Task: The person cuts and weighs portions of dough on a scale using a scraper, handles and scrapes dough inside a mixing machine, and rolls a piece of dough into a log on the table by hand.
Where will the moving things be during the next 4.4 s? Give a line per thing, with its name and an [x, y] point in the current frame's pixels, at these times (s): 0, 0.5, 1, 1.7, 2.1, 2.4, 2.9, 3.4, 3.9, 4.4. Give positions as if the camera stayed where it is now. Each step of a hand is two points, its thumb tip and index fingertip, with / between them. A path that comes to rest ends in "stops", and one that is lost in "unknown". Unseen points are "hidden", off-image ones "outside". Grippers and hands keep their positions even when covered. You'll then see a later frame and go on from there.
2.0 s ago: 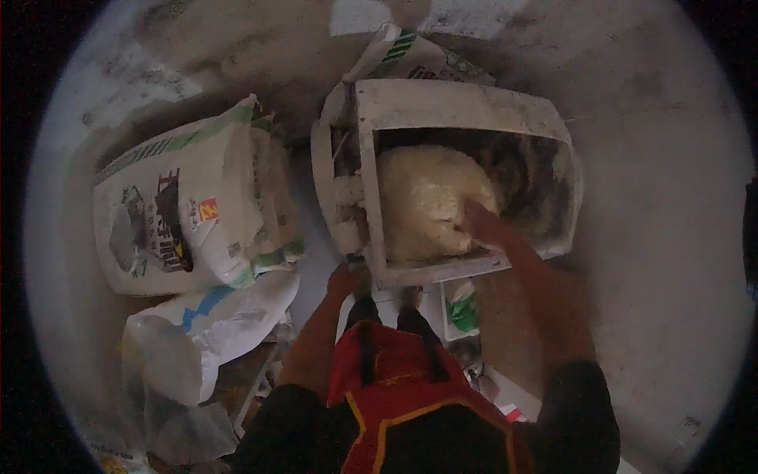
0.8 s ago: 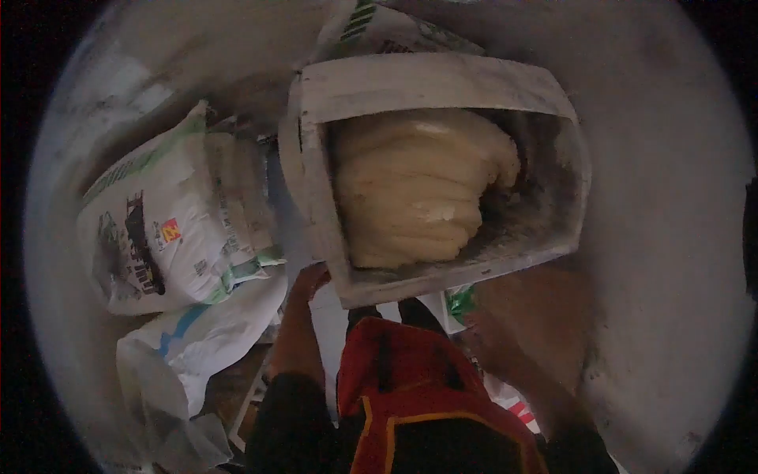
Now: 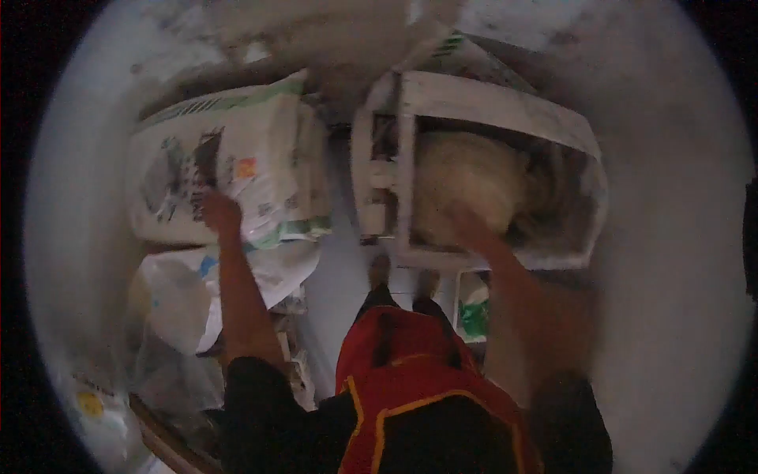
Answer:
metal dough scraper with dark handle: [207, 166] [429, 209] [581, 244] [563, 223] [573, 232] hidden hidden hidden hidden [542, 219]
left hand: [225, 197]/[208, 191] [423, 234]/[411, 190] [421, 216]/[398, 191] [417, 206]/[389, 191] stops
right hand: [452, 229]/[450, 215] [515, 240]/[513, 220] [587, 260]/[582, 242] [575, 235]/[567, 231] [579, 245]/[572, 233] [556, 243]/[553, 236] [540, 232]/[538, 224] [552, 237]/[551, 235] [564, 234]/[561, 230] [544, 234]/[544, 232]

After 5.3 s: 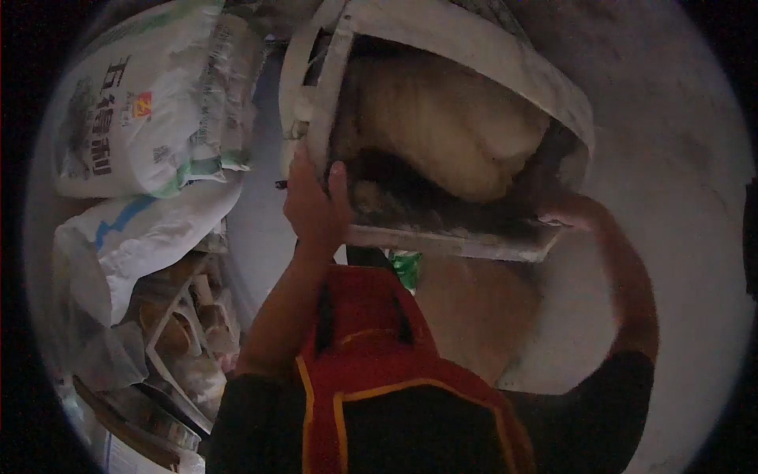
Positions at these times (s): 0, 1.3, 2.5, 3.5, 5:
metal dough scraper with dark handle: [521, 209] hidden hidden [491, 227] [473, 212]
right hand: [539, 222]/[541, 220] [493, 199]/[496, 192] [490, 197]/[494, 190] [506, 240]/[500, 224] [501, 226]/[487, 208]

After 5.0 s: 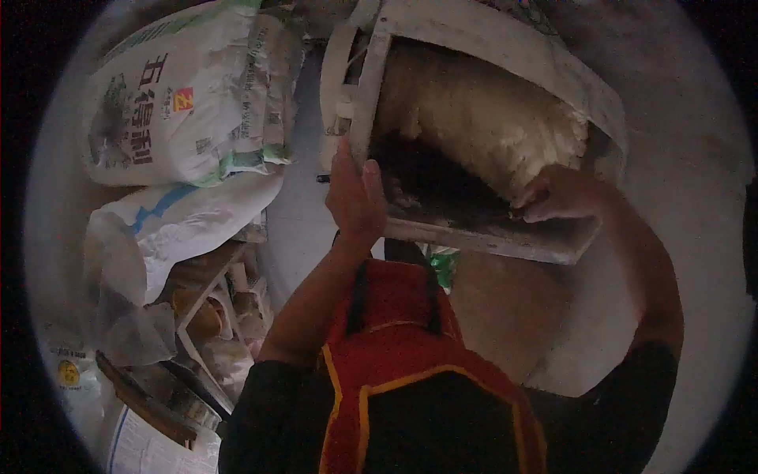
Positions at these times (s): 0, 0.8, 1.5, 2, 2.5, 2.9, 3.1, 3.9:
metal dough scraper with dark handle: [507, 210] [443, 191] [396, 168] [440, 187] [399, 209] [402, 181] [404, 168] [391, 160]
left hand: [369, 165]/[341, 139] [350, 164]/[341, 143] [342, 168]/[342, 156] [340, 169]/[345, 154] [335, 166]/[346, 148] [345, 170]/[343, 150] [348, 171]/[344, 153] [342, 168]/[349, 155]
right hand: [532, 225]/[520, 207] [456, 191]/[459, 185] [419, 189]/[414, 183] [472, 188]/[465, 182] [427, 220]/[422, 208] [390, 185]/[394, 181] [434, 198]/[437, 192] [406, 183]/[408, 181]

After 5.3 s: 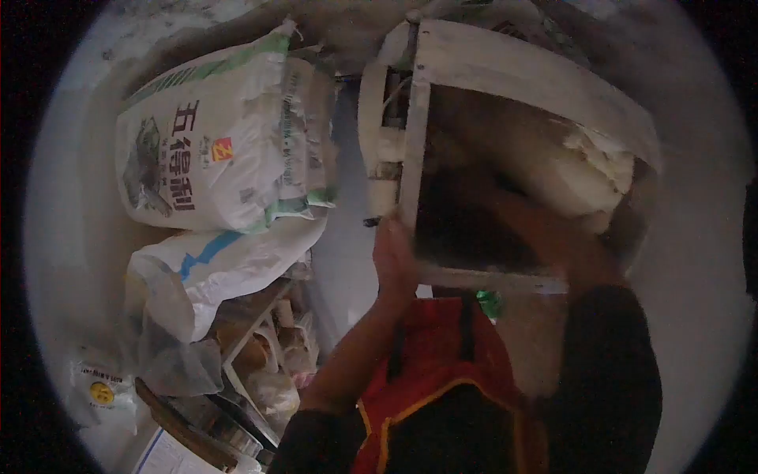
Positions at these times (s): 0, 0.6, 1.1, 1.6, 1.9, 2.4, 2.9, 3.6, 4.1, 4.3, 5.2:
metal dough scraper with dark handle: hidden hidden [548, 189] [451, 171] [453, 153] [455, 126] [474, 120] [502, 110] [495, 91] [493, 90] [477, 86]
right hand: [446, 196]/[447, 192] [446, 217]/[447, 207] [571, 225]/[565, 218] [450, 197]/[457, 168] [440, 133]/[440, 114] [463, 151]/[462, 133] [450, 108]/[460, 101] [507, 113]/[502, 108] [505, 89]/[503, 85] [504, 93]/[504, 88] [489, 93]/[483, 85]

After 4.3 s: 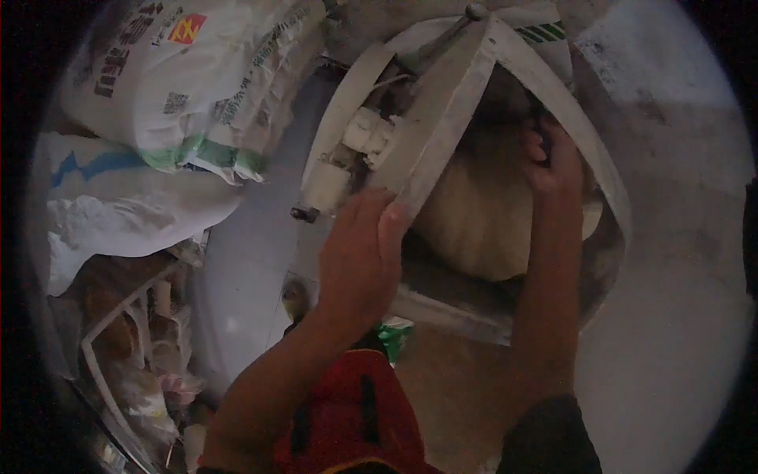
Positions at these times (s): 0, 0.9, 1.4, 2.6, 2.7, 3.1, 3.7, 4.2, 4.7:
metal dough scraper with dark handle: [532, 109] [519, 98] [520, 95] [550, 130] [550, 125] [552, 138] [553, 163] [555, 138] [538, 131]
right hand: [544, 116]/[543, 112] [530, 110]/[525, 100] [533, 107]/[526, 101] [561, 166]/[566, 152] [557, 161]/[564, 151] [503, 131]/[512, 117] [559, 186]/[570, 166] [547, 164]/[559, 149] [519, 125]/[526, 114]

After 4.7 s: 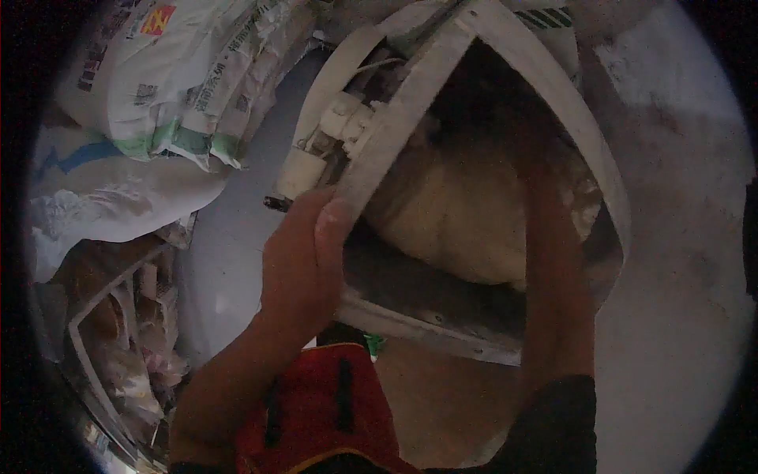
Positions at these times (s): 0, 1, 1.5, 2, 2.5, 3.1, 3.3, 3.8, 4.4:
metal dough scraper with dark handle: [534, 124] [478, 102] [447, 82] [521, 137] [507, 118] [473, 127] [493, 132] [465, 94] hidden
left hand: [337, 215]/[330, 200] [341, 219]/[334, 214] [333, 208]/[332, 207] [329, 215]/[327, 202] [331, 213]/[332, 204] [334, 214]/[332, 206] [336, 215]/[332, 209] [316, 202]/[326, 209] [332, 208]/[332, 195]
right hand: [515, 118]/[524, 106] [485, 87]/[481, 96] [439, 67]/[442, 61] [521, 137]/[518, 143] [514, 109]/[510, 117] [482, 119]/[477, 128] [508, 115]/[503, 128] [485, 82]/[481, 86] [416, 107]/[419, 103]

